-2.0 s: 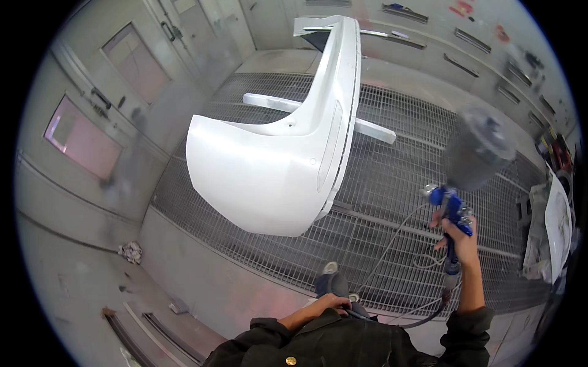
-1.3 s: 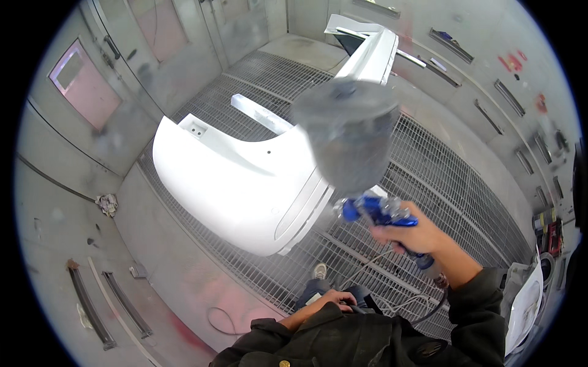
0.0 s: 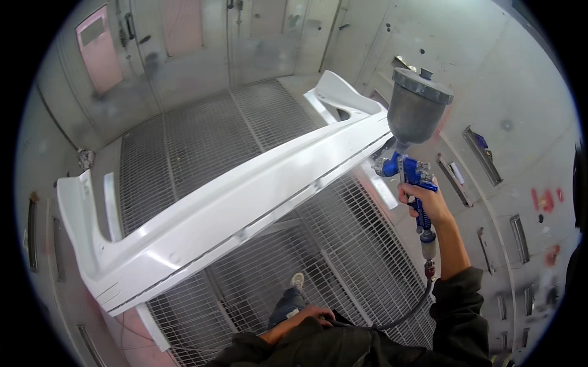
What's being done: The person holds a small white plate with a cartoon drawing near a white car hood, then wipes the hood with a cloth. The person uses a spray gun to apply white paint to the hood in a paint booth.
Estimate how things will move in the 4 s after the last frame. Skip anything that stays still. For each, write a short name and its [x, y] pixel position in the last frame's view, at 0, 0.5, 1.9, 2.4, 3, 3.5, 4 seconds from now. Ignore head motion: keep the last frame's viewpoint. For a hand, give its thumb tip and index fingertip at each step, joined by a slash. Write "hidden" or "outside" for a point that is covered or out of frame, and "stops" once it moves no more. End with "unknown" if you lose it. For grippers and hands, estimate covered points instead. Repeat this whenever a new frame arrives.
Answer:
blue spray gun with gray cup: [404, 161] [437, 126] [433, 98] [393, 87] [355, 48] [419, 96] [359, 65]
dark gray air hose: [404, 317] [439, 250] [463, 144] [436, 114] [406, 86] [423, 101] [401, 99]
left hand: [331, 324]/[333, 320] [367, 283]/[368, 278] [429, 180]/[427, 176] [421, 146]/[417, 144] [414, 118]/[409, 121] [425, 135]/[421, 136] [414, 126]/[411, 130]
right hand: [405, 186]/[407, 192] [437, 141]/[438, 145] [440, 106]/[433, 106] [404, 88]/[393, 92] [360, 53]/[359, 54] [422, 95]/[416, 96] [364, 72]/[364, 72]

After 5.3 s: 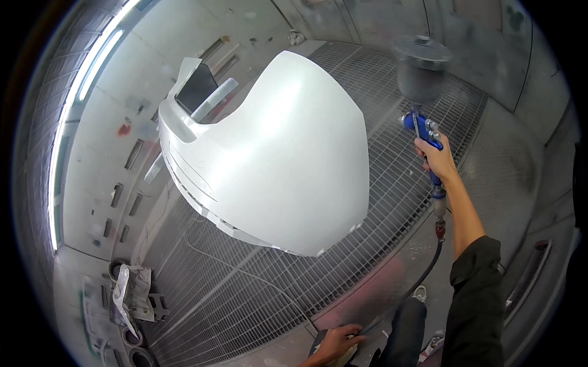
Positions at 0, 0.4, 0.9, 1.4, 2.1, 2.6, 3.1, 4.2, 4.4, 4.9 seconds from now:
blue spray gun with gray cup: [418, 119] [384, 229] [388, 232] [405, 209] [411, 228] [369, 290] [394, 252] [499, 55] [454, 5] [383, 11]
dark gray air hose: [418, 283] [371, 337] [388, 329] [386, 333] [379, 330] [349, 349] [364, 331] [523, 201] [508, 117] [441, 73]
left hand: [364, 337]/[359, 329] [347, 351]/[344, 344] [339, 350]/[337, 343] [343, 348]/[341, 344] [338, 351]/[336, 346] [328, 357]/[326, 353] [332, 353]/[329, 349] [465, 248]/[461, 240] [473, 181]/[466, 175] [449, 106]/[446, 110]
right hand: [418, 142]/[419, 141] [374, 253]/[372, 240] [379, 252]/[379, 250] [402, 232]/[404, 227] [404, 243]/[403, 246] [361, 302]/[360, 297] [386, 266]/[384, 265] [510, 68]/[500, 73] [465, 12]/[460, 18] [398, 16]/[390, 17]

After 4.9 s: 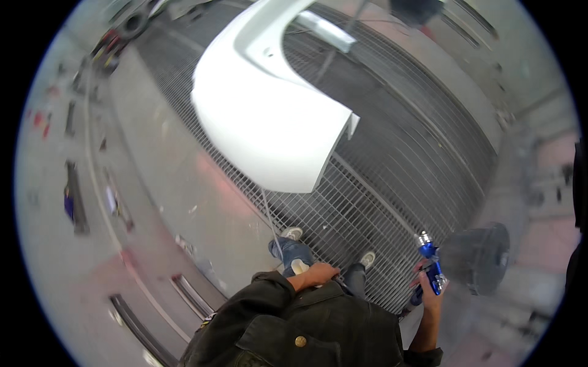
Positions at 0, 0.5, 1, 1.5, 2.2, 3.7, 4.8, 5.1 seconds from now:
blue spray gun with gray cup: [437, 257] [393, 265] [322, 234] [324, 237] [465, 136] [387, 60] [372, 45] [315, 3]
dark gray air hose: [347, 287] [399, 296] [374, 262] [392, 264] [478, 207] [410, 119] [438, 80] [441, 86]
left hand: [333, 281]/[332, 276] [384, 295]/[380, 293] [379, 281]/[371, 279] [391, 283]/[384, 279] [437, 230]/[438, 220] [448, 108]/[442, 103] [433, 111]/[428, 106] [429, 125]/[423, 121]
right hand: [420, 274]/[425, 262] [407, 266]/[400, 249] [336, 231]/[325, 226] [343, 234]/[326, 228] [474, 148]/[467, 130] [406, 54]/[399, 61] [396, 38]/[387, 48] [340, 10]/[340, 13]

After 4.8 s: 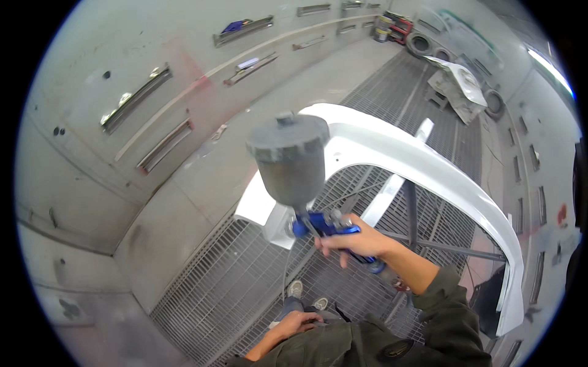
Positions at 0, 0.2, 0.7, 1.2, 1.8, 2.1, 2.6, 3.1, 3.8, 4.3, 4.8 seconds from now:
blue spray gun with gray cup: [307, 217] [348, 158] [446, 171] [507, 216] [531, 256] [533, 272] [536, 292] [531, 309] [518, 321] [530, 293] [492, 354]
dark gray air hose: [331, 318] [320, 319] [377, 323] [425, 332] [473, 333] [477, 334] [479, 321] [477, 317] [466, 322] [478, 325] [454, 312]
left hand: [315, 325]/[321, 319] [298, 320]/[303, 314] [309, 314]/[314, 308] [360, 316]/[366, 313] [426, 317]/[431, 313] [438, 317]/[441, 314] [443, 299]/[443, 296] [443, 289]/[444, 288] [442, 288]/[442, 289] [436, 291]/[438, 291] [430, 306]/[432, 305]
right hand: [324, 241]/[322, 239] [349, 184]/[352, 187] [440, 191]/[440, 197] [501, 231]/[499, 235] [525, 267]/[523, 270] [528, 280]/[526, 282] [531, 294]/[529, 295] [525, 311]/[523, 313] [511, 323]/[509, 326] [523, 300]/[523, 295] [488, 355]/[483, 351]

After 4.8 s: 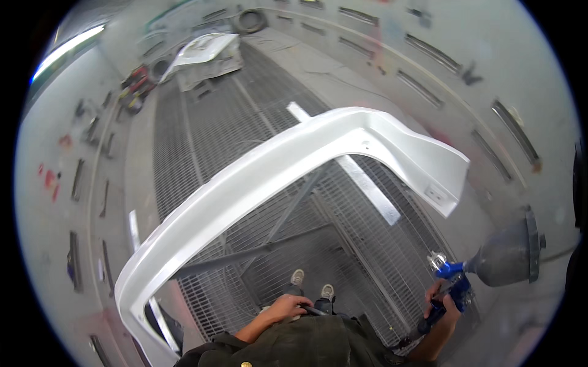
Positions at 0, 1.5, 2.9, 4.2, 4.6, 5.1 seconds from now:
blue spray gun with gray cup: [461, 272] hidden outside hidden hidden hidden
dark gray air hose: [317, 312] outside outside outside outside outside
left hand: [305, 312]/[311, 305] outside outside outside outside outside

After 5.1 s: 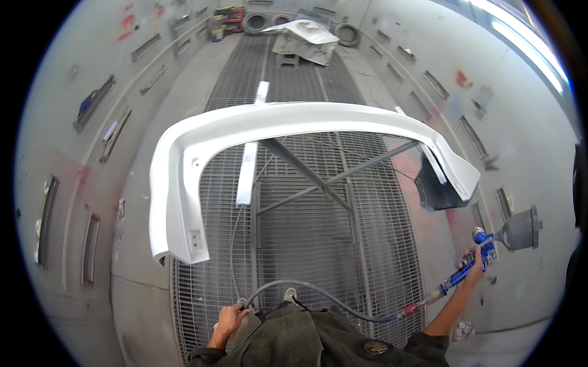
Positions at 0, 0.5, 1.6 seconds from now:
blue spray gun with gray cup: [485, 242] [434, 199] [329, 244]
dark gray air hose: [314, 288] [269, 305] [239, 315]
left hand: [250, 311]/[244, 309] [248, 320]/[243, 316] [235, 323]/[231, 318]
right hand: [479, 249]/[475, 247] [435, 213]/[424, 214] [332, 272]/[327, 264]

